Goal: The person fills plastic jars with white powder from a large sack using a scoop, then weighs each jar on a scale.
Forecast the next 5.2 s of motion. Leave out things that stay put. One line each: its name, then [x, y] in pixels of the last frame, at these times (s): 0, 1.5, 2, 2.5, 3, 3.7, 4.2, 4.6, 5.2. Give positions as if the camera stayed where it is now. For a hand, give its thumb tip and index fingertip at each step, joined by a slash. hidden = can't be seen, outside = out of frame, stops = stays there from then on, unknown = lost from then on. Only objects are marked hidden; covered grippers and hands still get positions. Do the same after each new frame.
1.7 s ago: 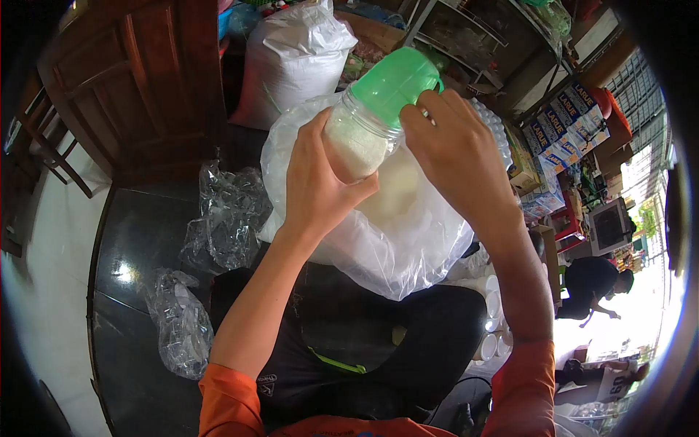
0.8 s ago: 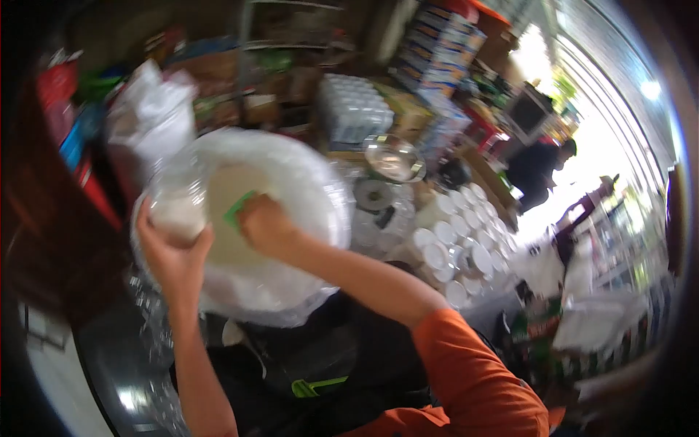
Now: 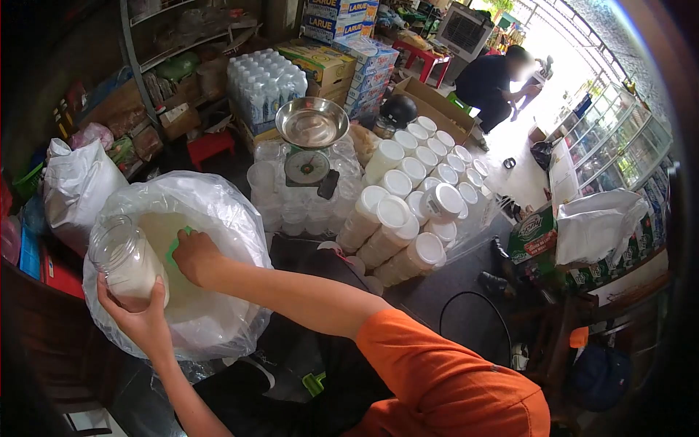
clear plastic jar: [128, 263] [108, 272] [98, 289] [100, 287] [117, 276] [110, 281] [108, 283] [105, 286] [101, 286]
green plastic scoop cup: [178, 247] [177, 288] [167, 259] [147, 233] [114, 221] [83, 233] [76, 246] [68, 252] [60, 259]
left hand: [151, 280]/[102, 269] [135, 285]/[85, 280] [128, 303]/[78, 296] [130, 306]/[78, 299] [148, 299]/[95, 282] [141, 297]/[86, 289] [140, 303]/[86, 291] [137, 302]/[82, 294] [134, 303]/[82, 296]
right hand: [191, 269]/[189, 262] [182, 291]/[192, 287] [180, 249]/[185, 261] [169, 208]/[171, 224] [127, 203]/[136, 207] [89, 222]/[95, 215] [87, 241]/[82, 236] [79, 250]/[74, 245] [71, 258]/[65, 257]

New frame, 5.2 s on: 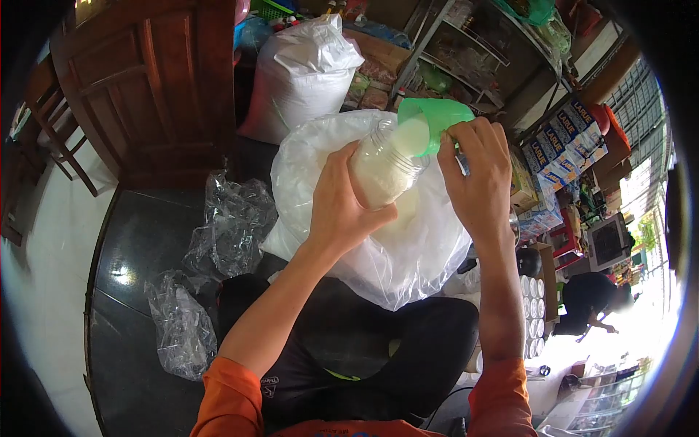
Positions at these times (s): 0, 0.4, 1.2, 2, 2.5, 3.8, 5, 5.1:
clear plastic jar: [388, 164] [386, 162] [386, 162] [360, 145] [356, 147] [480, 218] [498, 314] [498, 316]
green plastic scoop cup: [433, 126] [432, 123] [435, 120] [436, 181] [382, 196] hidden [367, 209] [367, 209]
left hand: [389, 201]/[357, 142] [388, 201]/[355, 143] [389, 200]/[354, 142] [373, 181]/[324, 130] [375, 181]/[325, 130] [455, 251]/[434, 188] [476, 345]/[490, 293] [473, 347]/[487, 296]
right hand: [445, 142]/[449, 137] [445, 140]/[450, 136] [447, 139]/[452, 134] [462, 173]/[461, 182] [406, 198]/[408, 203] [488, 278]/[521, 230] [488, 332]/[517, 306] [487, 334]/[518, 307]

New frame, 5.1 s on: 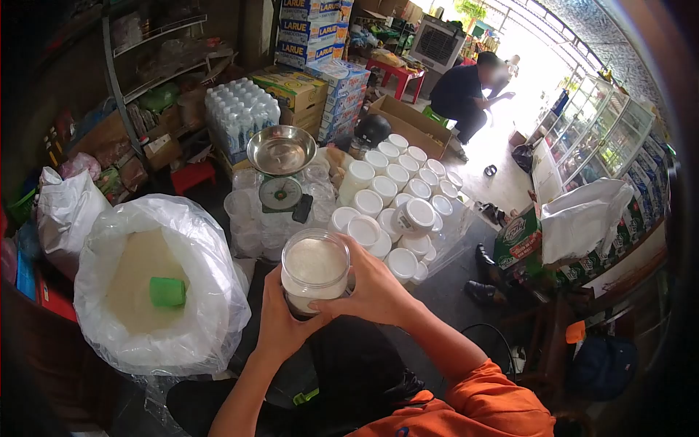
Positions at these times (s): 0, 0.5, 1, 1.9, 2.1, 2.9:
clear plastic jar: [316, 272] [328, 279] [326, 278] [275, 140] [274, 143] [270, 147]
left hand: [335, 315]/[289, 263] [335, 326]/[301, 267] [334, 326]/[298, 266] [307, 309]/[280, 266] [306, 314]/[279, 268] [297, 316]/[284, 287]
right hand: [319, 307]/[335, 233] [338, 316]/[339, 238] [340, 312]/[337, 239] [271, 145]/[291, 121] [270, 149]/[290, 127] [269, 145]/[309, 111]

